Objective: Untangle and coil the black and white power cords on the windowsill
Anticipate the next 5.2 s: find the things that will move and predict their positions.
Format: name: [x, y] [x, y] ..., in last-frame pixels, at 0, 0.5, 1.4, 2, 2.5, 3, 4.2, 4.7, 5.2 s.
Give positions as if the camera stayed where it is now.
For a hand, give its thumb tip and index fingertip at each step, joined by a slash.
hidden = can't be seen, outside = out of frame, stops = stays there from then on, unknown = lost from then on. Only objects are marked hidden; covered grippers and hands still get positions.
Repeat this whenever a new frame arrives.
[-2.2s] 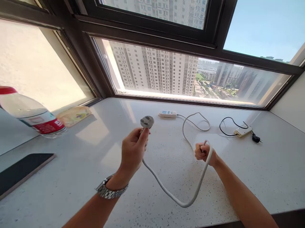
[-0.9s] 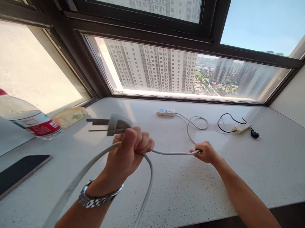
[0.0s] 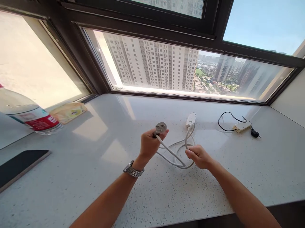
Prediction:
white power strip with cord: [181, 151] [177, 151] [171, 157] [175, 152] [180, 137] [187, 143] [170, 148] [146, 144] [153, 149]
left hand: [169, 132]/[157, 142] [174, 139]/[163, 145] [155, 126]/[149, 138] [159, 127]/[150, 140] unknown
right hand: [184, 152]/[192, 158] [176, 171]/[188, 170] [179, 177]/[197, 171] [186, 162]/[196, 166] [219, 130]/[218, 135] [215, 148]/[229, 156] [188, 160]/[190, 162] [208, 137]/[211, 146] [173, 175]/[176, 172]

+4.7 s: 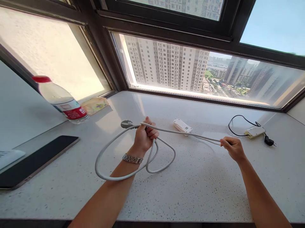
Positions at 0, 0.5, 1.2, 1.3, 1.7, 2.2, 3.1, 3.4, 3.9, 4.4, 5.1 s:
white power strip with cord: [160, 140] [165, 146] [186, 147] [186, 147] [192, 142] [193, 142] [188, 144] [186, 141] [165, 127] [186, 127] [190, 135]
left hand: [150, 114]/[145, 129] [150, 120]/[152, 132] [172, 129]/[172, 130] [173, 129]/[173, 130] [178, 132]/[180, 135] [181, 134]/[186, 135] [179, 140]/[172, 145] [163, 123]/[159, 139] [117, 114]/[125, 130] [157, 119]/[156, 136] [181, 133]/[174, 138]
right hand: [220, 139]/[222, 149] [184, 173]/[185, 170] [193, 172]/[187, 161] [190, 164]/[188, 165] [204, 150]/[199, 157] [208, 145]/[206, 157] [206, 144]/[201, 153] [203, 151]/[204, 158] [208, 142]/[216, 148] [206, 137]/[201, 145] [180, 155]/[185, 153]

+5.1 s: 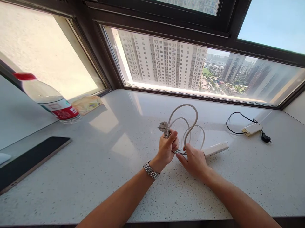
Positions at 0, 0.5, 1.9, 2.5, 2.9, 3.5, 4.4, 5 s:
white power strip with cord: [187, 134] [188, 135] [182, 145] [183, 145] [187, 146] [187, 153] [189, 160] [188, 156]
left hand: [178, 132]/[171, 137] [186, 138]/[177, 138] [174, 130]/[167, 130] [172, 128]/[168, 127] [173, 132]/[173, 131] [170, 142]/[177, 143] [187, 141]/[188, 135] [180, 137]/[177, 133]
right hand: [178, 154]/[183, 152] [177, 155]/[181, 153] [198, 142]/[202, 145] [210, 132]/[209, 136] [207, 134]/[203, 135] [205, 134]/[197, 135] [201, 136]/[196, 148] [169, 183]/[172, 148]

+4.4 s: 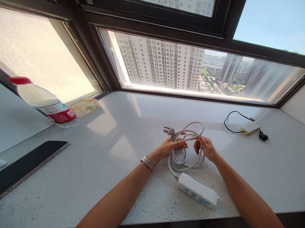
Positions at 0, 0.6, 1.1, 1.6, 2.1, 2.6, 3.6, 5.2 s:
white power strip with cord: [188, 160] [187, 156] [197, 157] [241, 150] [275, 147] [276, 148] [285, 145] hidden
left hand: [186, 141]/[186, 135] [179, 137]/[176, 134] [187, 150]/[185, 145] [196, 162]/[196, 149] [195, 161]/[197, 149] stops
right hand: [199, 135]/[194, 148] [168, 183]/[170, 149] [194, 178]/[186, 149] [255, 162]/[248, 159] [285, 141]/[286, 137] [230, 137]/[232, 142] [289, 152]/[295, 158] unknown

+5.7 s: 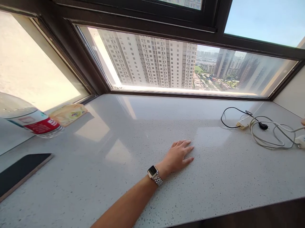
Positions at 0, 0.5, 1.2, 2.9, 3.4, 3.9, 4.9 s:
white power strip with cord: hidden [270, 136] [258, 139] [251, 150] [248, 147] [250, 147] [239, 171]
black power cord with cream adapter: [242, 121] [242, 121] [242, 121] [242, 121] [242, 122] [242, 121] [192, 124]
left hand: [193, 158]/[195, 147] [194, 158]/[195, 148] [193, 159]/[195, 148] [192, 160]/[194, 148] [193, 161]/[195, 149] [193, 161]/[195, 149] [192, 150]/[184, 130]

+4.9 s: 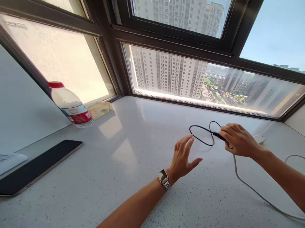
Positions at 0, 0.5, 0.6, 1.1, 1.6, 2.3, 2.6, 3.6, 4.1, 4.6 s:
white power strip with cord: [250, 187] [254, 197] [256, 194] [256, 201] [252, 188] [210, 162] [187, 160] [230, 147] [213, 149] [216, 157]
black power cord with cream adapter: [213, 134] [223, 137] [224, 135] [222, 134] [219, 139] [185, 152] [171, 149] [222, 155] [196, 140] [205, 138]
left hand: [202, 159]/[196, 138] [197, 155]/[195, 158] [198, 156]/[196, 158] [202, 164]/[198, 165] [190, 142]/[189, 148] [104, 113]/[103, 120] [77, 118]/[73, 125] [170, 131]/[170, 143] [135, 123]/[132, 133] [164, 135]/[160, 140]
right hand: [228, 140]/[219, 136] [205, 145]/[205, 141] [203, 146]/[203, 143] [202, 166]/[201, 142] [181, 172]/[186, 165] [231, 164]/[237, 170] [255, 154]/[260, 160] [190, 156]/[193, 160] [219, 153]/[228, 159] [222, 155]/[221, 164]

